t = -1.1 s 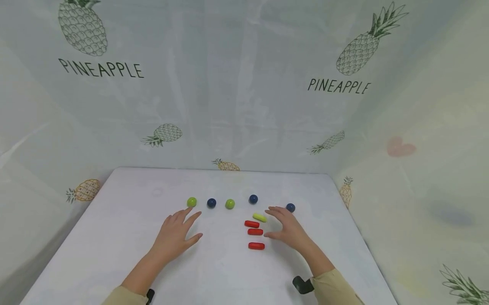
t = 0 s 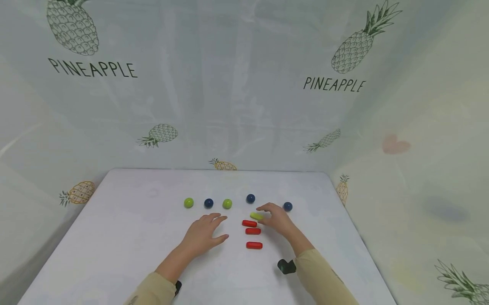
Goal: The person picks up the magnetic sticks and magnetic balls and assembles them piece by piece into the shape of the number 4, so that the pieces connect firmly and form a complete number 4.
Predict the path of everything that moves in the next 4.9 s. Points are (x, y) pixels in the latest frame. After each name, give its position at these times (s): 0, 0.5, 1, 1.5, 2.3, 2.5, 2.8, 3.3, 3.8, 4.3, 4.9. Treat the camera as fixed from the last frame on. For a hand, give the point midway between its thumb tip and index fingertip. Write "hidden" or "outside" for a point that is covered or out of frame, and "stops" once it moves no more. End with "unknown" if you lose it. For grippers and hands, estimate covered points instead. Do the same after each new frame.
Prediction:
yellow-green magnetic stick: (257, 216) (257, 216) (257, 215) (257, 216) (245, 212) (240, 213) (232, 214) (221, 213) (210, 215) (200, 219) (193, 220)
left hand: (226, 231) (235, 231) (240, 230) (239, 230) (224, 224) (218, 223) (212, 220) (198, 217) (185, 212) (181, 208) (183, 202)
right hand: (258, 219) (257, 220) (256, 219) (255, 219) (243, 216) (237, 217) (229, 218) (218, 217) (208, 218) (198, 219) (192, 219)

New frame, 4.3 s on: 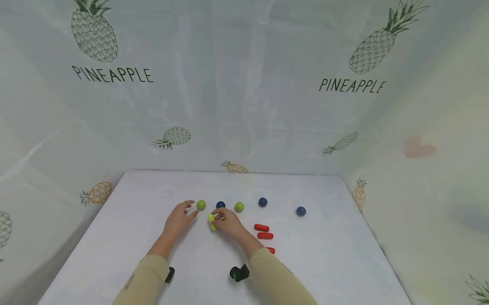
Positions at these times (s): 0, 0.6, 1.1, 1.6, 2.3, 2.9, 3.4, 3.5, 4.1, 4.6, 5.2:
left hand: (194, 210) (196, 204) (198, 204) (200, 205) (201, 207) stops
right hand: (211, 222) (205, 221) (205, 220) (206, 219) (207, 220) (207, 220) (206, 220) (206, 220) (207, 221) (213, 219) (226, 210)

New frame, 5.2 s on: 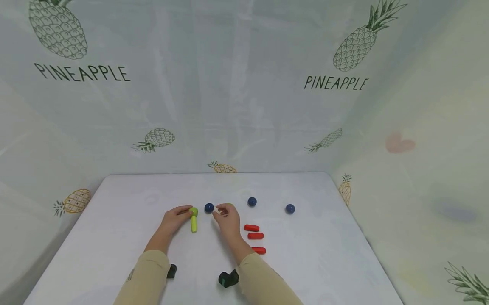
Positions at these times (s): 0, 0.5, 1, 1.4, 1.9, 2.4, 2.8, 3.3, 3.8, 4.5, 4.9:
green magnetic ball: (228, 208) (228, 208) (229, 208) (229, 209) (228, 209) (226, 210) (223, 211) (220, 215) (214, 220) (208, 224) (204, 227)
right hand: (214, 213) (222, 208) (224, 209) (225, 210) (225, 211) (224, 211) (221, 213) (217, 217) (212, 221) (205, 226) (201, 229)

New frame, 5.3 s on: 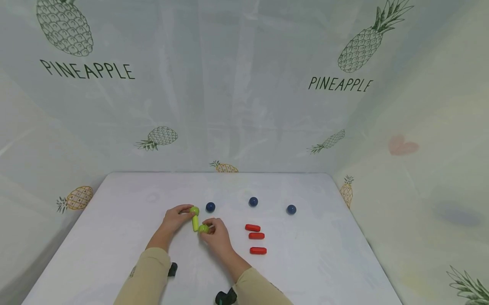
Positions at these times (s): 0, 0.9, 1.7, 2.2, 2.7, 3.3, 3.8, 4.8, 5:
right hand: (201, 233) (198, 237) (195, 237) (195, 237) (201, 238) (215, 233) (232, 227) (247, 225) (248, 226)

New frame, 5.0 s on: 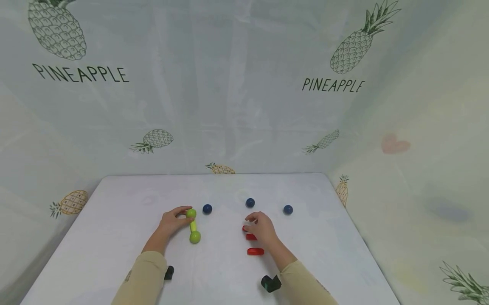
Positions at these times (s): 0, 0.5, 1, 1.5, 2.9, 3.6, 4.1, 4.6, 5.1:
red magnetic stick: (249, 228) (249, 227) (248, 227) (242, 225) (219, 226) (209, 230) stops
right hand: (245, 227) (246, 231) (243, 233) (238, 231) (213, 230) (203, 235) stops

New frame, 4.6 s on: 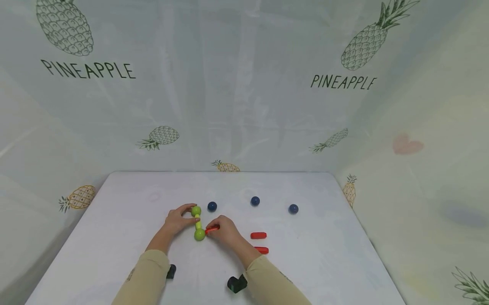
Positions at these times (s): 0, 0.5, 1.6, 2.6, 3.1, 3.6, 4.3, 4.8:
right hand: (206, 235) (207, 236) (211, 224) (212, 210) (210, 210) (210, 210) (213, 213) (216, 215)

